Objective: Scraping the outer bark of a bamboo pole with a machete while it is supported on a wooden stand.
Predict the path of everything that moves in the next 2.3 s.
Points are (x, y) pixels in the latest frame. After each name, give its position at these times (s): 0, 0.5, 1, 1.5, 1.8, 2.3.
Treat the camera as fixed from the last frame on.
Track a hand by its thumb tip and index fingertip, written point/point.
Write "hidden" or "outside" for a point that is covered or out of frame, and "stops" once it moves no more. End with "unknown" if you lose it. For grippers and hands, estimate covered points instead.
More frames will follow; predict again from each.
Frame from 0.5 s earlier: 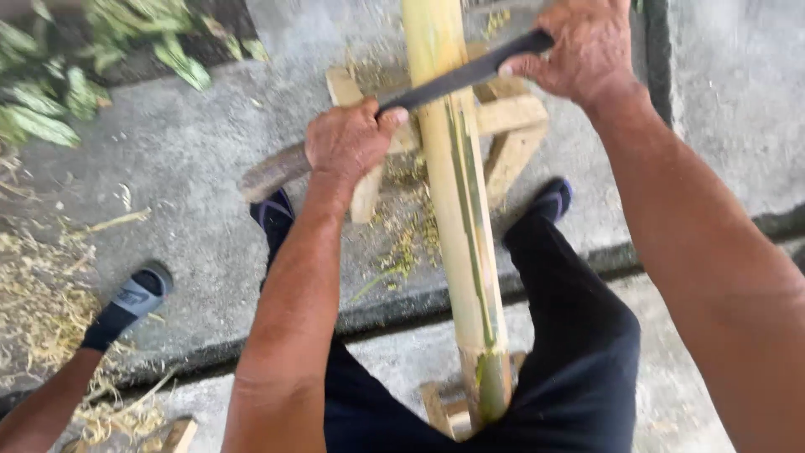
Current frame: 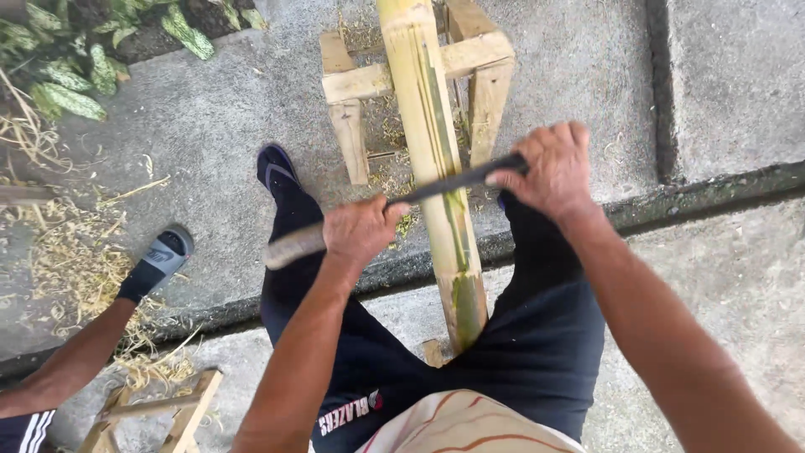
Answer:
machete with dark blade and wooden handle: (402, 200) (391, 149) (381, 106) (406, 269) (395, 200) (369, 94)
left hand: (407, 206)/(382, 215) (398, 151)/(373, 167) (386, 111)/(362, 128) (415, 274)/(389, 281) (399, 206)/(376, 216) (378, 99)/(351, 118)
right hand: (486, 183)/(519, 153) (480, 130)/(515, 108) (472, 81)/(505, 48) (492, 255)/(519, 228) (479, 182)/(509, 153) (462, 67)/(492, 28)

